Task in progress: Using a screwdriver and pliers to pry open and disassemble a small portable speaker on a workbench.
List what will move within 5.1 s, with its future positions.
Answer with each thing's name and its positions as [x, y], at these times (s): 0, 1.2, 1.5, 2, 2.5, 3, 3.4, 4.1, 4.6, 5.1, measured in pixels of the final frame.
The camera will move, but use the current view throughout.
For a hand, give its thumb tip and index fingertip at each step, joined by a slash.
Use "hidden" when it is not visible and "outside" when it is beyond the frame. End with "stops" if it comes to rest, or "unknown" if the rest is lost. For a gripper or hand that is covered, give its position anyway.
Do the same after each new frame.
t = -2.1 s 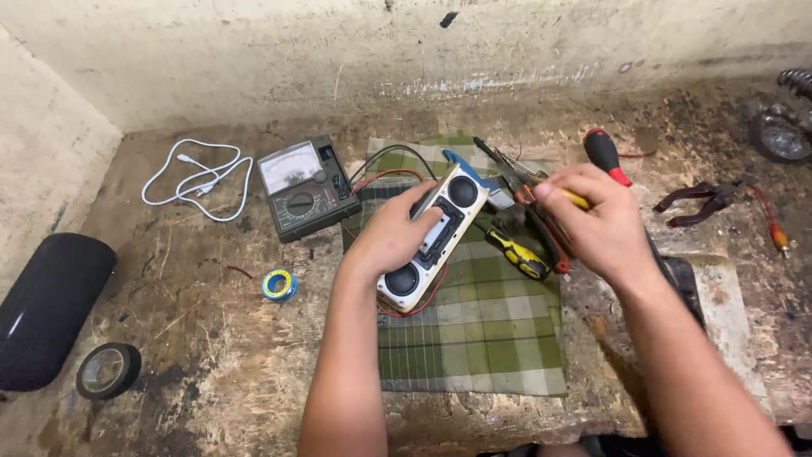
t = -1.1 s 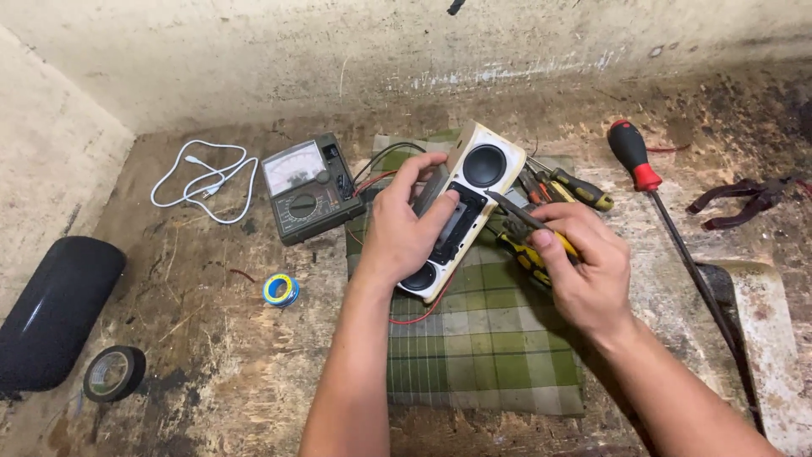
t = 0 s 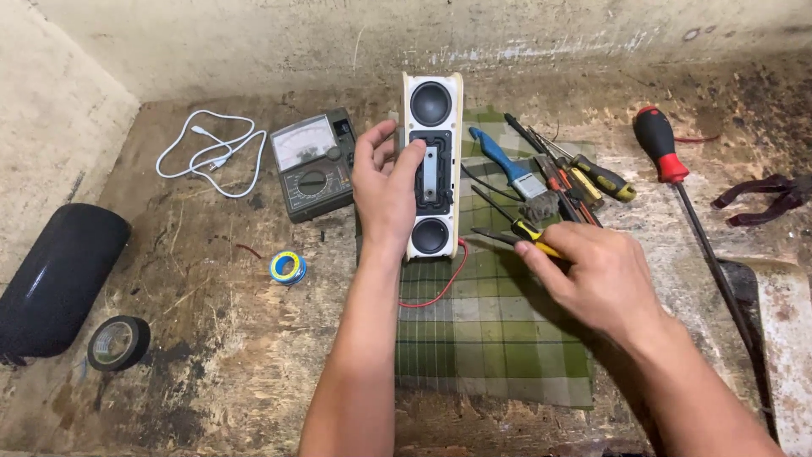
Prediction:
small white speaker unit: [431, 166] [432, 170] [417, 166] [403, 174] [422, 167] [427, 159] [451, 164] [452, 158] [446, 158] [443, 159]
yellow-handled pliers: [527, 245] [517, 267] [525, 273] stops
yellow and black screwdriver: [520, 226] [520, 226] [520, 226] [520, 226] [520, 226] hidden hidden hidden hidden [537, 237]
left hand: [421, 145]/[394, 125] [416, 145]/[393, 135] [396, 143]/[395, 132] [376, 160]/[389, 144] [396, 151]/[401, 134] [421, 139]/[390, 121] [457, 193]/[412, 114] [452, 190]/[410, 121] [448, 185]/[406, 125] [444, 180]/[405, 129]
right hand: [528, 250]/[551, 263] [510, 266]/[508, 241] [383, 225]/[373, 215] [195, 241]/[199, 238] [185, 213]/[194, 211] [463, 197]/[461, 188] [473, 207]/[468, 202] [472, 199]/[469, 206] [470, 203]/[470, 204] [535, 231]/[550, 224]

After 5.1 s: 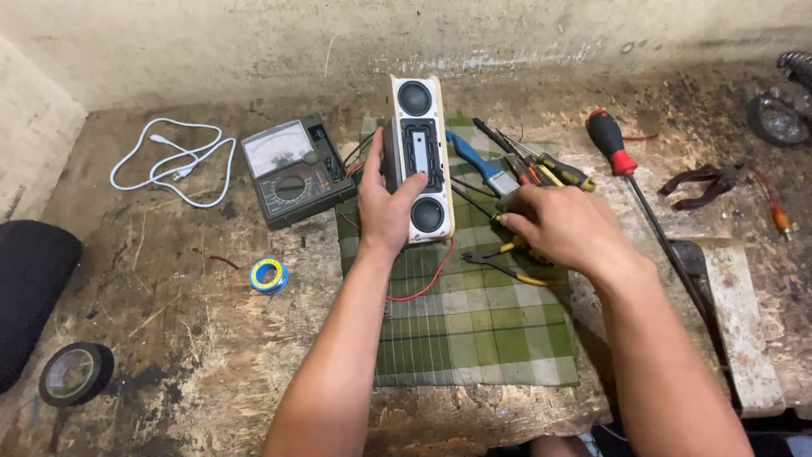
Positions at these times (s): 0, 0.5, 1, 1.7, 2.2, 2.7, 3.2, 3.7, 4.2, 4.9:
yellow and black screwdriver: [511, 226] [526, 181] [560, 133] [535, 168] [536, 166] [500, 140] [456, 77] [458, 104] [457, 96] [452, 128]
right hand: [512, 219]/[523, 212] [518, 196]/[533, 188] [571, 140]/[608, 115] [547, 171]/[581, 142] [550, 169]/[581, 141] [484, 143]/[505, 99] [444, 54]/[440, 52] [439, 107]/[443, 79] [430, 82]/[445, 76] [449, 72]/[419, 38]

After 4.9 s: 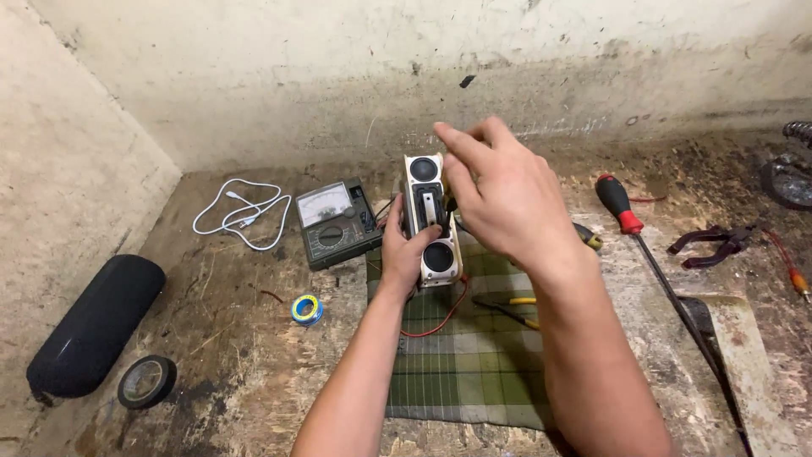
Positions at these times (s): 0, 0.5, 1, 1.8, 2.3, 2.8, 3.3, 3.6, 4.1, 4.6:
yellow and black screwdriver: [452, 197] [454, 192] [463, 184] [464, 193] [469, 206] [465, 194] [475, 195] [477, 200] [486, 245] [488, 240]
left hand: [439, 228]/[400, 194] [438, 227]/[400, 196] [437, 228]/[399, 195] [436, 228]/[400, 196] [436, 227]/[400, 197] [437, 228]/[400, 197] [434, 224]/[399, 196] [431, 224]/[400, 199] [422, 216]/[416, 200] [420, 217]/[416, 201]
right hand: [450, 158]/[431, 134] [442, 170]/[444, 138] [448, 172]/[464, 170] [447, 187]/[456, 174] [443, 175]/[482, 184] [450, 197]/[463, 174] [454, 190]/[488, 171] [470, 197]/[482, 177] [487, 251]/[483, 233] [479, 245]/[485, 224]

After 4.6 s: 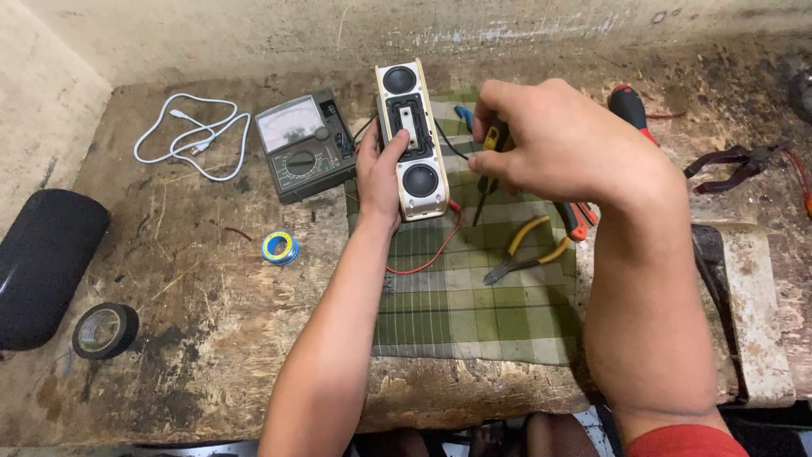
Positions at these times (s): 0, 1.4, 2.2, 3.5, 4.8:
yellow and black screwdriver: [491, 159] [463, 176] [512, 191] [500, 214] [500, 214]
left hand: [405, 133]/[400, 115] [407, 131]/[398, 108] [400, 118]/[390, 105] stops
right hand: [480, 166]/[487, 138] [456, 180]/[453, 163] [482, 162]/[481, 136] [440, 165]/[444, 158] [418, 158]/[422, 154]

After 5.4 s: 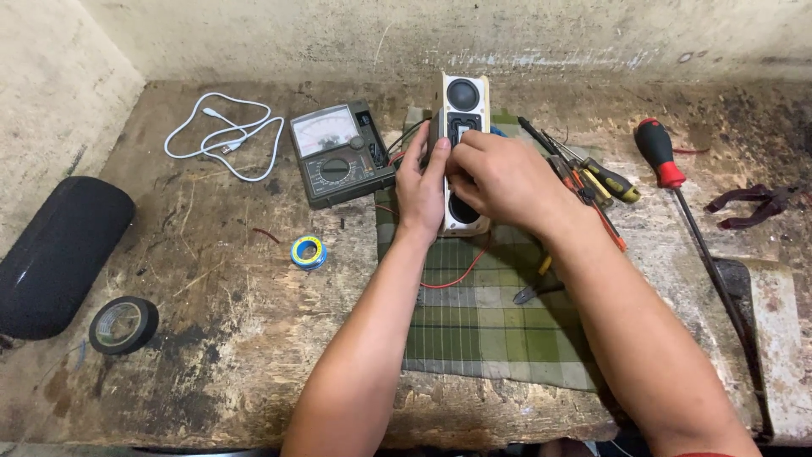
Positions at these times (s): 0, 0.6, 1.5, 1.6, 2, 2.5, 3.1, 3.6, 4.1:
right hand: [454, 178]/[463, 173] [463, 158]/[474, 157] [469, 205]/[472, 203] [489, 179]/[490, 179] [474, 180]/[471, 170] [461, 177]/[455, 168] [462, 181]/[460, 173] [458, 181]/[462, 173] [513, 156]/[520, 143]

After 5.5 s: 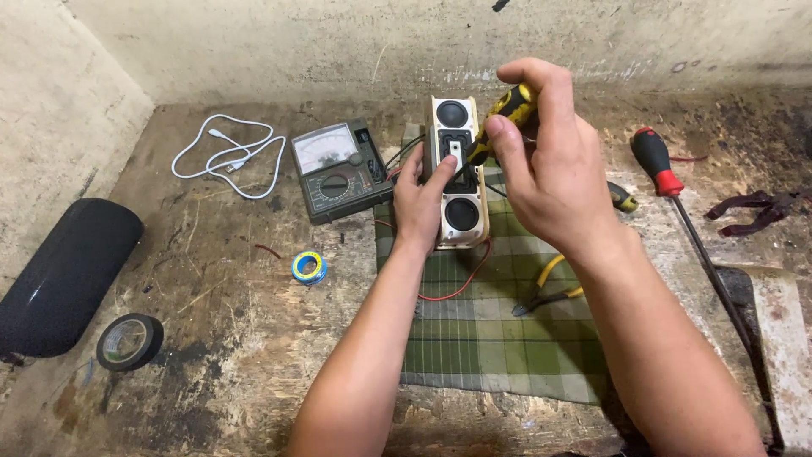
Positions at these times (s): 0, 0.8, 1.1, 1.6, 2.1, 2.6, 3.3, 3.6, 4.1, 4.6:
small white speaker unit: [455, 168] [457, 168] [455, 167] [455, 166] [453, 169] [454, 172] [450, 184] [453, 182] [452, 181] [454, 173]
yellow and black screwdriver: [492, 131] [495, 132] [489, 133] [490, 130] [475, 114] [457, 134] [449, 109] [451, 101] [450, 109] [454, 116]
left hand: [452, 159]/[426, 143] [456, 160]/[423, 144] [455, 158]/[424, 142] [430, 151]/[420, 142] [430, 152]/[420, 142] [429, 153]/[421, 144] [424, 143]/[415, 142] [431, 135]/[420, 134] [426, 151]/[422, 142] [429, 147]/[435, 136]
right hand: [498, 118]/[507, 77] [504, 118]/[509, 76] [471, 123]/[501, 64] [525, 102]/[506, 54] [459, 87]/[470, 39] [459, 73]/[447, 44] [456, 63]/[435, 41] [469, 68]/[434, 41] [441, 77]/[436, 37] [462, 82]/[443, 31]

